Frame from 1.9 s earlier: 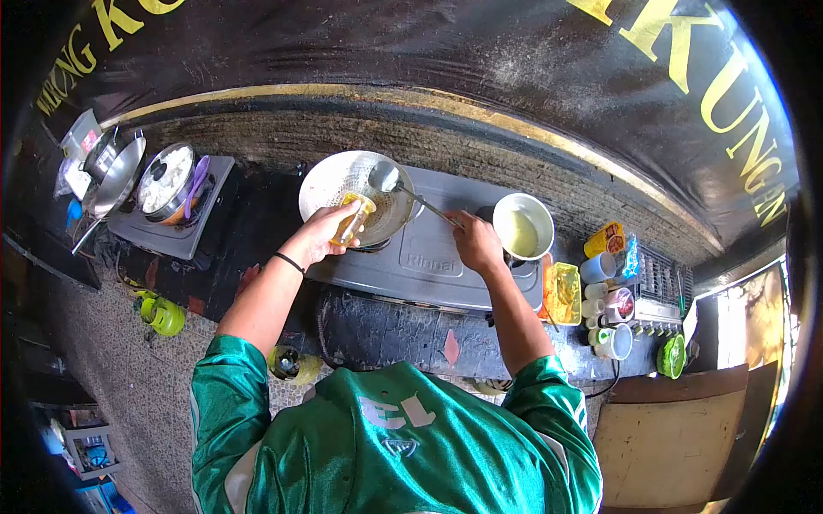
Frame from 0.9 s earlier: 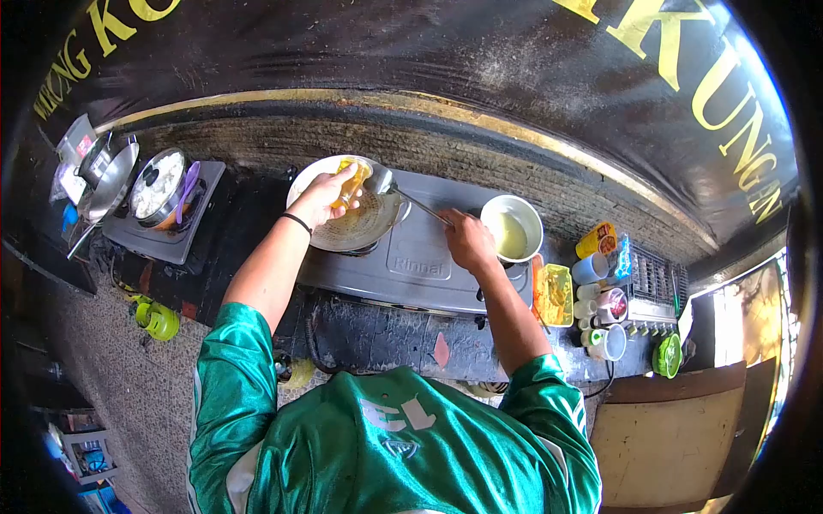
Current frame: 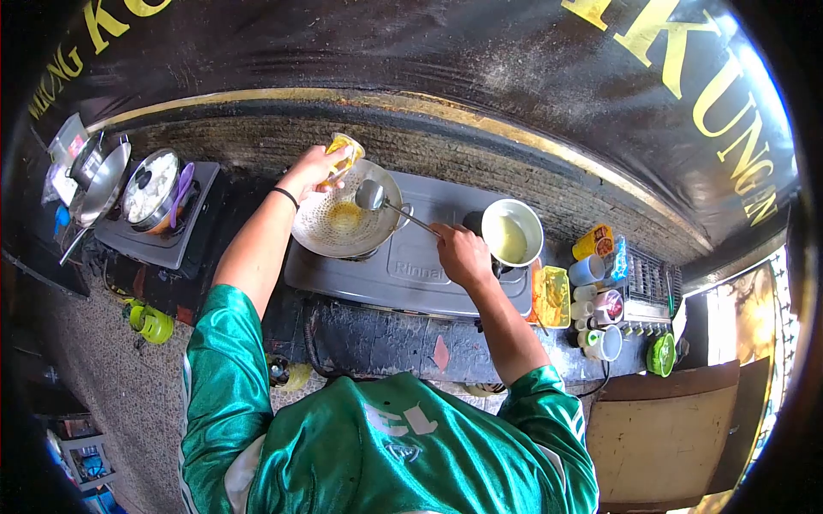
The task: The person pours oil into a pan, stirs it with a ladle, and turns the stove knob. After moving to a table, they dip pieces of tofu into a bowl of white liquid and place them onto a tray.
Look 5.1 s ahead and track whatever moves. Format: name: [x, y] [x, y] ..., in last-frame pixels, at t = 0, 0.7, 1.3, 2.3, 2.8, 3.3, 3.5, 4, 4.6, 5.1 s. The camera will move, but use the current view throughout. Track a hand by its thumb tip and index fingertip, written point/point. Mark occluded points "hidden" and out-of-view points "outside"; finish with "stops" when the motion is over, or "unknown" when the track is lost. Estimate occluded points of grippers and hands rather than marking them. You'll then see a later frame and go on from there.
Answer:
small bottle of yellow cooking oil: [339, 157] [315, 161] [324, 146] [319, 179] [344, 170] [310, 182] [290, 192] [237, 275] [257, 305] [259, 304]
long-handled metal ladle: [400, 212] [396, 214] [401, 219] [395, 219] [394, 226] [361, 231] [365, 227] [345, 231] [327, 237] [333, 234]
left hand: [351, 146]/[344, 162] [323, 162]/[308, 170] [330, 137]/[326, 148] [331, 171]/[328, 181] [352, 158]/[352, 165] [324, 178]/[321, 166] [308, 193]/[303, 178] [259, 276]/[239, 267] [273, 308]/[256, 302] [273, 328]/[270, 334]
right hand: [444, 241]/[436, 228] [437, 240]/[428, 228] [443, 245]/[433, 233] [440, 242]/[430, 231] [440, 247]/[429, 239] [399, 248]/[399, 251] [392, 247]/[395, 251] [385, 254]/[387, 258] [367, 258]/[366, 253] [375, 254]/[366, 242]

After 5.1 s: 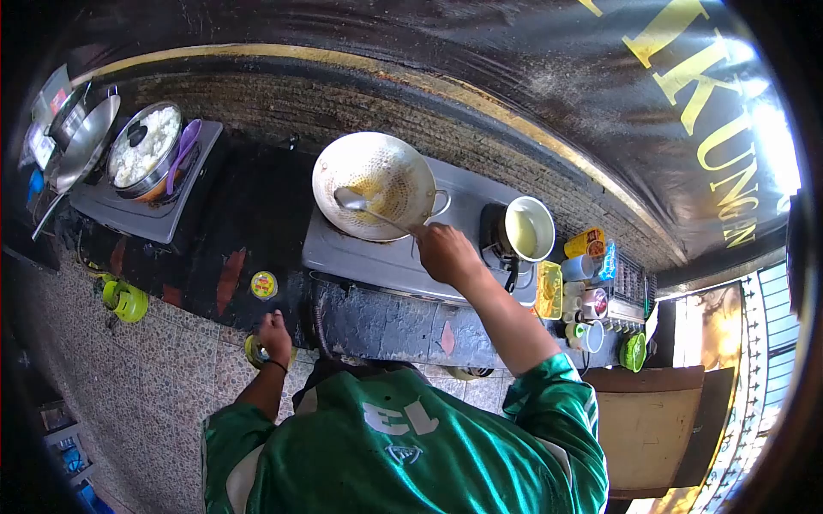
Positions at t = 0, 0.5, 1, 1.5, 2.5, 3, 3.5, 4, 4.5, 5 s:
long-handled metal ladle: [378, 216] [374, 204] [380, 207] [402, 216] [410, 202] [407, 217] [403, 222] stops
left hand: [278, 311]/[274, 317] [356, 284]/[345, 290] [353, 288]/[342, 293] [352, 288]/[343, 293] [344, 285]/[352, 299] [350, 289]/[352, 300] [353, 292]/[354, 303] [355, 295]/[350, 298] [343, 279]/[336, 285] [348, 285]/[343, 290]
right hand: [425, 241]/[413, 227] [424, 227]/[426, 231] [431, 232]/[432, 237] [451, 242]/[445, 237] [459, 236]/[451, 222] [451, 253]/[445, 237] [439, 271]/[448, 243] [458, 405]/[459, 393] [451, 408]/[450, 398] [441, 425]/[437, 417]

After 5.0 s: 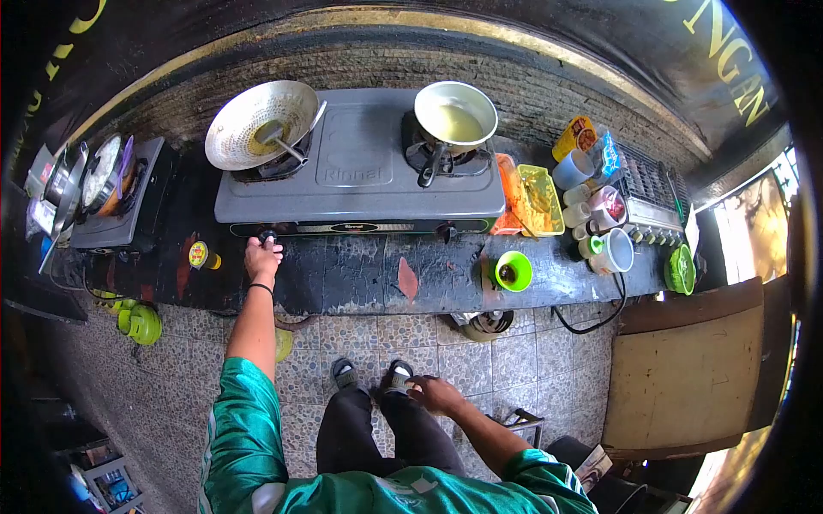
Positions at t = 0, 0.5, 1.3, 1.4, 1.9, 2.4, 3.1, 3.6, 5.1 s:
long-handled metal ladle: [285, 145] [285, 145] [285, 145] [285, 145] [285, 145] [277, 144] [271, 116] [296, 120] [302, 135]
left hand: [271, 235]/[267, 241] [272, 237]/[266, 243] [281, 252]/[273, 252] [290, 273]/[292, 284] [260, 387]/[253, 375] [237, 371]/[236, 367] [249, 358]/[249, 356] [250, 355]/[253, 353] [260, 358]/[260, 354]
right hand: [410, 392]/[408, 382] [409, 383]/[409, 374] [406, 388]/[406, 380] [402, 386]/[402, 376] [326, 197]/[336, 192] [282, 155]/[307, 152] [287, 133]/[295, 129] [323, 151]/[334, 147] [307, 163]/[316, 159]

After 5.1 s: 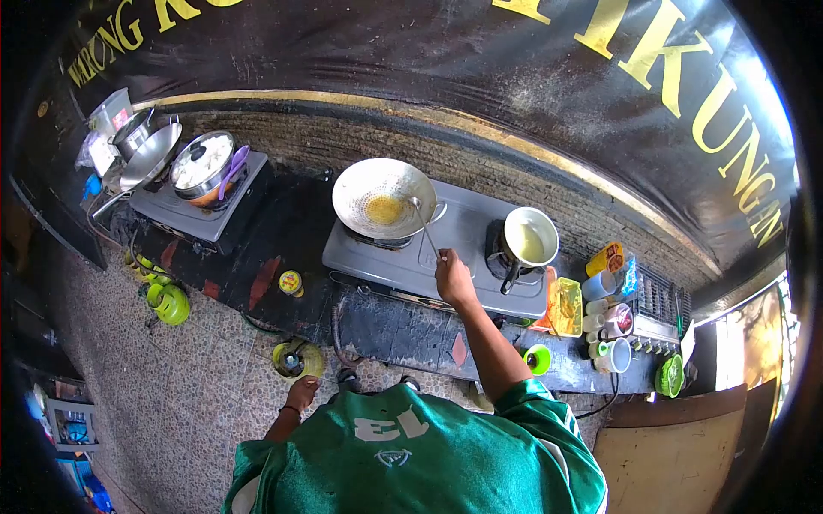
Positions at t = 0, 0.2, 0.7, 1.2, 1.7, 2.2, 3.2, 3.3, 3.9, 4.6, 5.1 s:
long-handled metal ladle: [424, 226] [421, 227] [421, 190] [418, 238] [420, 194] [422, 222] [555, 343] [553, 350] [535, 361] stops
left hand: [320, 383]/[318, 379] [320, 383]/[319, 380] [317, 378]/[319, 376] [323, 369]/[323, 373] [335, 357]/[334, 355] [364, 299]/[357, 300] [361, 290]/[354, 294] [356, 289]/[350, 292] [358, 289]/[352, 292] [369, 314]/[361, 315] [405, 368]/[403, 365]
right hand: [439, 259]/[441, 256] [437, 262]/[438, 256] [434, 244]/[436, 244] [433, 264]/[433, 263] [443, 254]/[435, 255] [441, 269]/[438, 267] [552, 384]/[543, 384] [557, 383]/[555, 386] [553, 384]/[557, 390] [552, 387]/[554, 387] [554, 384]/[555, 381]

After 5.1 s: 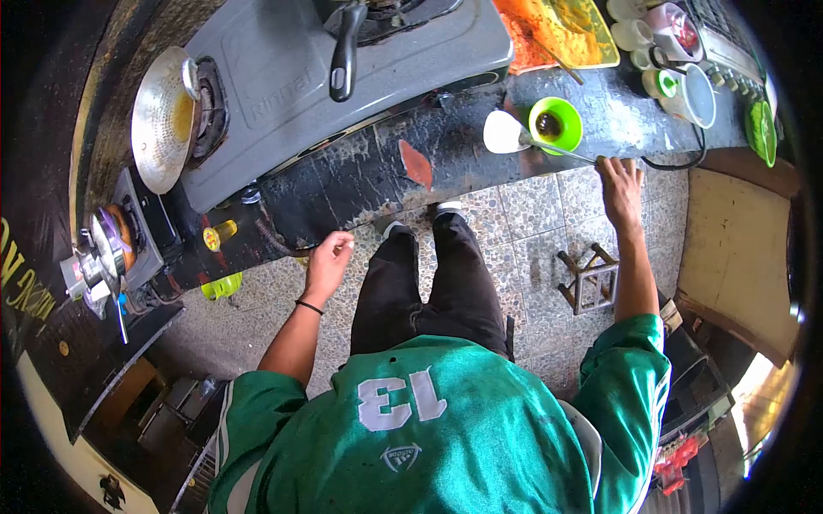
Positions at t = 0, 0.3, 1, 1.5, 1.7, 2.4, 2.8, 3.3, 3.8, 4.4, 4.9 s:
long-handled metal ladle: [548, 145] [558, 132] [558, 134] [566, 143] [566, 143] hidden hidden hidden hidden hidden hidden
left hand: [350, 244]/[350, 238] [337, 249]/[337, 245] [342, 259]/[341, 256] [327, 270]/[328, 276] [332, 291]/[317, 271] [385, 489]/[372, 469] [452, 507]/[440, 499] [478, 474]/[481, 476] [531, 468]/[533, 466] [525, 501]/[528, 501] [530, 497]/[535, 498]
right hand: [600, 169]/[600, 161] [609, 165]/[610, 156] [591, 165]/[600, 155] [513, 212]/[518, 200] [453, 249]/[449, 241] [395, 507]/[379, 499] [434, 497]/[432, 495] outside [492, 500]/[489, 497] [502, 507]/[501, 506] [484, 512]/[485, 510]

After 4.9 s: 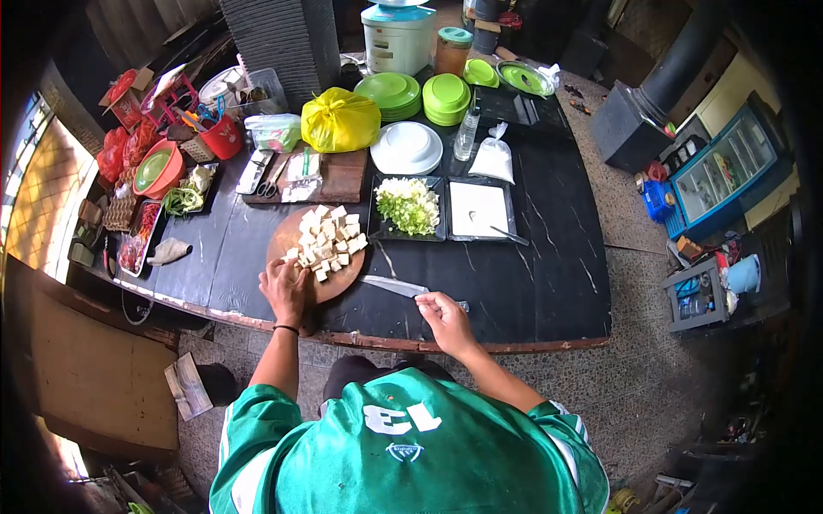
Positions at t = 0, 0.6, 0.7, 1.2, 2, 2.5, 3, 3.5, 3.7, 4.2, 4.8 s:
white tofu cube: [291, 256] [407, 270] [412, 266] [450, 255] [490, 189] [486, 181] [486, 196] [476, 213] hidden hidden hidden
left hand: [305, 273]/[293, 260] [407, 290]/[410, 267] [416, 287]/[419, 264] [411, 274]/[412, 250] [347, 280]/[346, 267] stops
right hand: [421, 306]/[419, 300] [411, 269]/[403, 270] [420, 265]/[409, 264] [445, 253]/[445, 252] [489, 190]/[489, 185] [483, 180]/[483, 175] [482, 194]/[485, 189] [480, 214]/[480, 213] [485, 205]/[486, 206] [493, 196]/[495, 195] [478, 192]/[482, 191]

